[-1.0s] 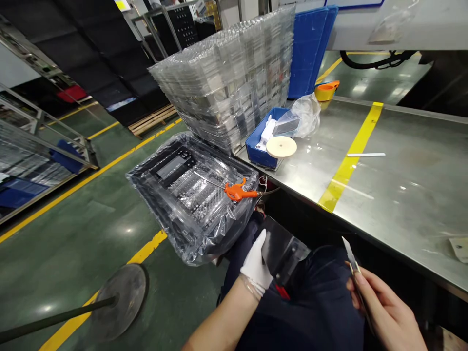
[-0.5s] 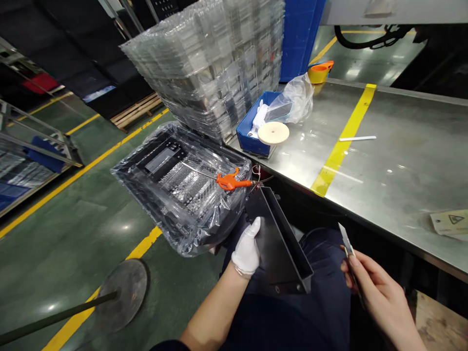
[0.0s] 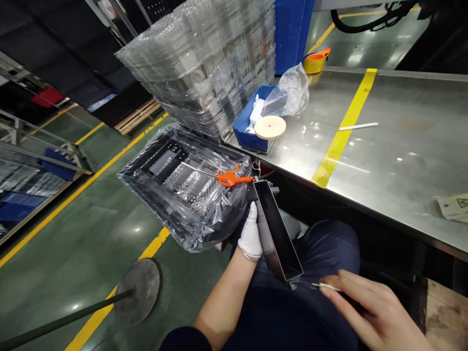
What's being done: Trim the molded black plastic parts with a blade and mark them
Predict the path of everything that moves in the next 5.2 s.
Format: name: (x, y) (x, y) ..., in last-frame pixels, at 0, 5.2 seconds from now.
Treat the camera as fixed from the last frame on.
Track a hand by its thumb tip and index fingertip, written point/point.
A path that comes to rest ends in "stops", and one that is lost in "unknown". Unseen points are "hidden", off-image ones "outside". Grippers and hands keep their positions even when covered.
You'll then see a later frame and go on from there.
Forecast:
black molded plastic part: (276, 232) (275, 244)
metal trimming knife: (322, 286) (322, 215)
left hand: (254, 200)/(268, 198) (242, 211)/(265, 210)
right hand: (328, 295)/(322, 291) (346, 238)/(338, 215)

